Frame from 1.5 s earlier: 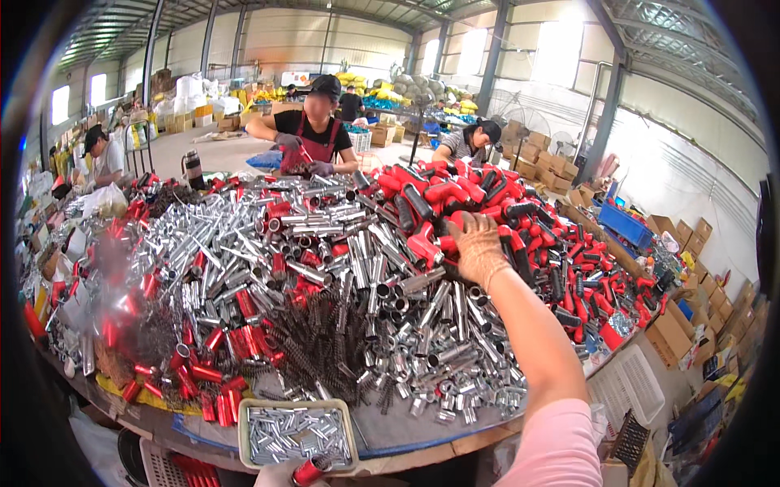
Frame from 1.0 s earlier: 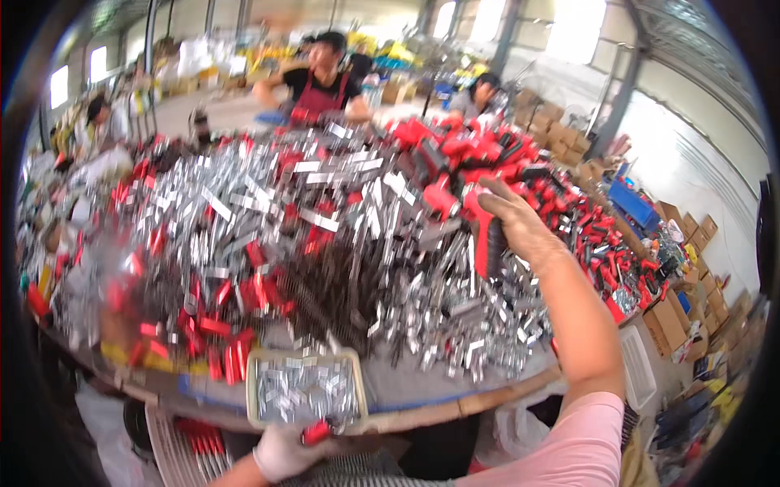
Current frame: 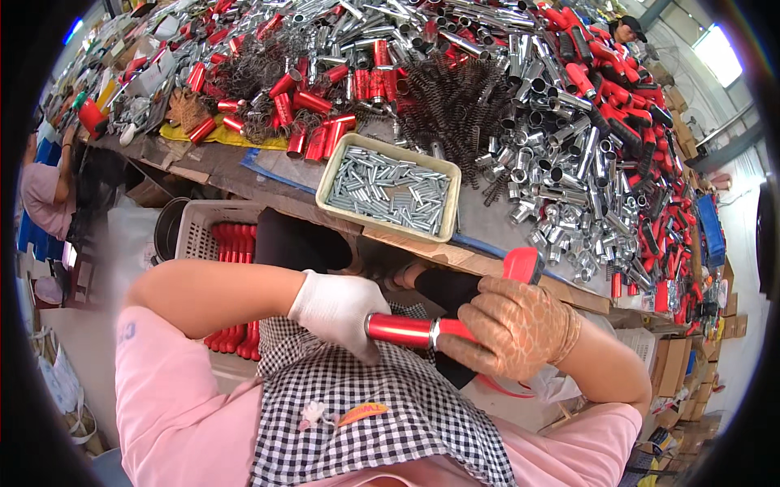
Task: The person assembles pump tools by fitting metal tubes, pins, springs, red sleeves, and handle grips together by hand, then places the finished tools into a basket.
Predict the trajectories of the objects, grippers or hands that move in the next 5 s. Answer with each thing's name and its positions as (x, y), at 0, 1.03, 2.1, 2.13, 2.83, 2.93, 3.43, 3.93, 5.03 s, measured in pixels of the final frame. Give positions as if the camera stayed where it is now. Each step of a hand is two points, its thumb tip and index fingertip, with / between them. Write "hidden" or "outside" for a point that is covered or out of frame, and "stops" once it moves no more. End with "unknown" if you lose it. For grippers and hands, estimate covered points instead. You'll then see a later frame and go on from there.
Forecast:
red and black pistol handle grip: (500, 304) (497, 276) (485, 304) (484, 305) (478, 314) (478, 312) (439, 303) (442, 307) (449, 363)
chrome pump tube with red sleeve: (372, 325) (364, 239) (367, 326) (366, 327) (379, 302) (379, 300) (366, 313) (359, 310) (350, 302)
left hand: (371, 360)/(364, 339) (373, 272)/(384, 244) (365, 368)/(354, 341) (365, 371)/(353, 344) (386, 338)/(378, 309) (390, 337)/(387, 301) (380, 334)/(378, 308) (368, 324)/(364, 304) (375, 296)/(365, 285)
right hand: (469, 351)/(448, 336) (478, 284)/(477, 228) (454, 343)/(441, 325) (453, 345)/(439, 328) (465, 338)/(453, 299) (468, 337)/(458, 300) (430, 323)/(425, 301) (441, 317)/(434, 304) (463, 392)/(401, 339)

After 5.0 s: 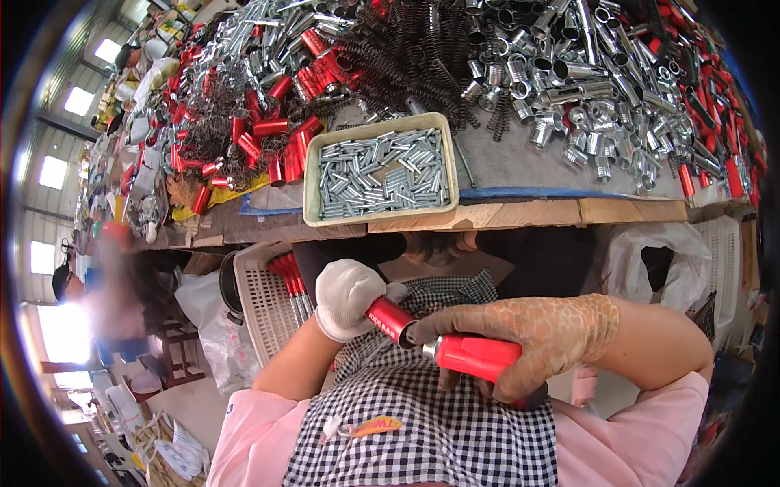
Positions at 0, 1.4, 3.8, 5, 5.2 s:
red and black pistol handle grip: (485, 360) (472, 315) (491, 246) (430, 284) (423, 312)
chrome pump tube with red sleeve: (375, 310) (385, 300) (379, 231) (313, 209) (296, 239)
left hand: (404, 292)/(382, 289) (407, 312)/(393, 298) (400, 261)/(391, 251) (276, 156)/(278, 203) (244, 200)/(261, 246)
right hand: (502, 396)/(427, 342) (485, 348)/(449, 291) (502, 259)/(467, 244) (430, 297)/(409, 223) (440, 325)/(375, 255)

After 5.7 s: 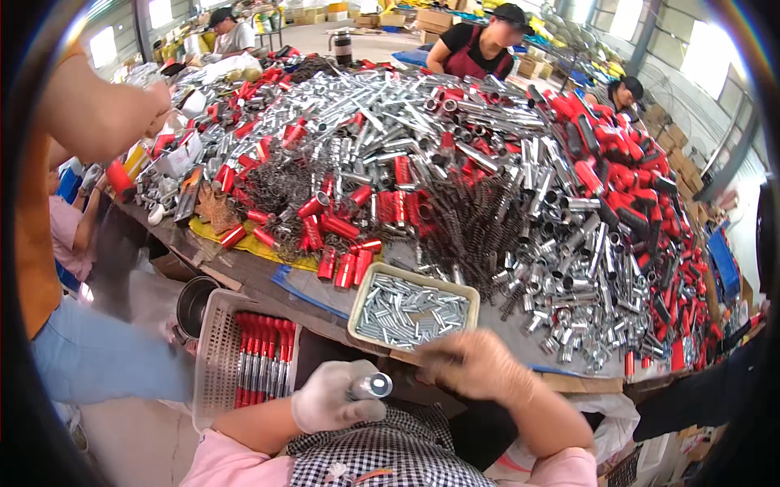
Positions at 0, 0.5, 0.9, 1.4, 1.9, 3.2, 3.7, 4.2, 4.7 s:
chrome pump tube with red sleeve: (366, 390) (390, 381) (392, 378) (420, 405) (469, 419) (411, 428) (423, 418) (438, 406) (439, 402)
slim metal piston rod: hidden hidden (413, 369) (459, 399) (498, 412) (438, 426) (452, 418) (464, 402) (468, 395)
short chrome end cap: hidden hidden hidden hidden hidden hidden hidden (528, 331) (507, 384)
left hand: (393, 414)/(375, 392) (403, 386)/(411, 367) (405, 391)/(414, 368) (437, 419)/(443, 396) (482, 434)/(480, 411) (425, 443)/(423, 420) (433, 436)/(440, 417) (452, 421)/(455, 404) (455, 416)/(458, 396)
right hand: (426, 367)/(417, 348) (422, 262)/(428, 261) (417, 367)/(406, 351) (460, 408)/(451, 392) (490, 419)/(487, 405) (433, 434)/(419, 413) (442, 430)/(444, 405) (522, 338)/(533, 331) (500, 395)/(503, 373)

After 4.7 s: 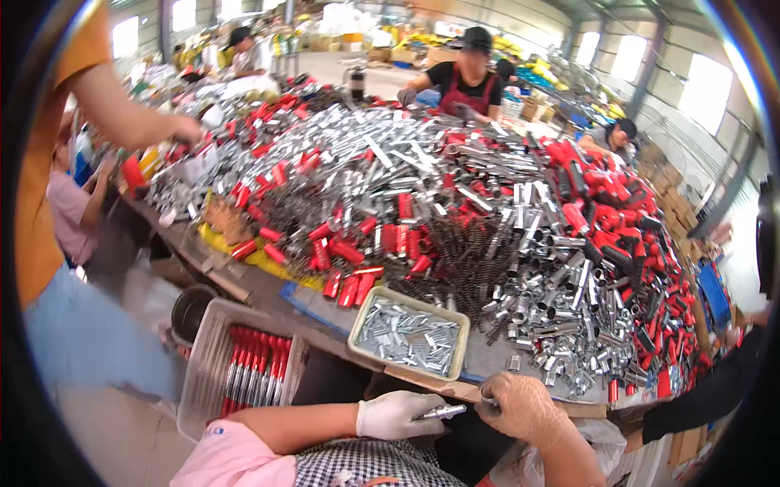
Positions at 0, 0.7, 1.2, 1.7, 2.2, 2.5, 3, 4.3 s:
chrome pump tube with red sleeve: (425, 415) (418, 424) (408, 425) (409, 426) (409, 428) (406, 432) (386, 421) hidden
slim metal piston rod: (453, 410) (455, 420) (456, 422) (457, 424) (455, 426) hidden hidden hidden
short chrome end cap: (490, 401) (435, 424) (435, 421) (439, 425) (437, 429) (431, 433) (408, 421) hidden
left hand: (440, 429)/(443, 412) (430, 444)/(431, 429) (416, 444)/(421, 424) (418, 445)/(419, 426) (419, 450)/(420, 432) (420, 446)/(417, 429) (400, 440)/(398, 419) (425, 411)/(434, 414)
right hand: (484, 410)/(487, 391) (455, 434)/(433, 428) (432, 439)/(459, 416) (450, 430)/(449, 393) (454, 432)/(455, 400) (438, 442)/(432, 419) (414, 436)/(412, 399) (429, 431)/(426, 427)

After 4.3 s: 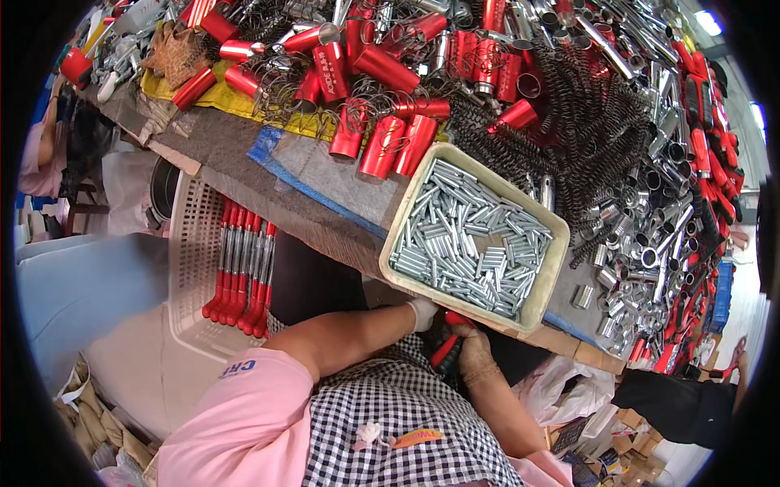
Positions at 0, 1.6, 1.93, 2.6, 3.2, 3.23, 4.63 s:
red and black pistol handle grip: (448, 343) (483, 365) (453, 393) (286, 248) hidden hidden hidden
chrome pump tube with red sleeve: hidden (425, 308) (348, 330) (265, 280) hidden hidden hidden
short chrome end cap: hidden (384, 263) (273, 285) hidden hidden hidden hidden
left hand: (451, 295)/(459, 297) (388, 247)/(422, 264) (270, 242)/(277, 268) (275, 294)/(265, 282) (288, 263)/(278, 256) (286, 261)/(275, 253) (580, 35)/(572, 20)
right hand: (454, 329)/(450, 319) (477, 386)/(463, 357) (455, 406)/(435, 350) (297, 287)/(270, 292) (380, 338)/(379, 321) (375, 338)/(375, 319) (537, 367)/(572, 323)

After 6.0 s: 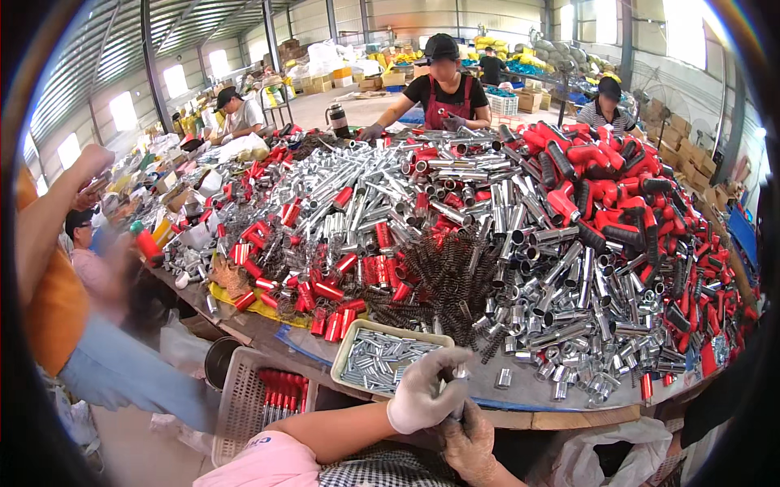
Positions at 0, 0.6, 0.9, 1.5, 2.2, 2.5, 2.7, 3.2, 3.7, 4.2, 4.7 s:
slim metal piston rod: (459, 387) (454, 383) (478, 397) (459, 412) (494, 393) (495, 373) (463, 367) (484, 370) (482, 371) stops
wide chrome tube: hidden hidden hidden (422, 368) (335, 315) (335, 315) (335, 315) (356, 305) (400, 367) (407, 407) (443, 379)
left hand: (463, 383)/(467, 354) (459, 369)/(473, 350) (390, 221)/(381, 210) (406, 368)/(410, 351) (488, 396)/(492, 380) (497, 386)/(492, 380) (443, 365)/(432, 348) (362, 323)/(344, 310) (378, 383)/(383, 370) (405, 415)/(401, 400) (402, 292)/(398, 289)
right hand: (446, 415)/(449, 399) (453, 400)/(448, 387) (461, 411)/(473, 386) (452, 415)/(458, 398) (479, 422)/(532, 369) (473, 404)/(505, 367) (470, 403)/(475, 382) (486, 391)/(501, 369) (460, 403)/(489, 363) (436, 439)/(436, 410) (458, 422)/(458, 405)

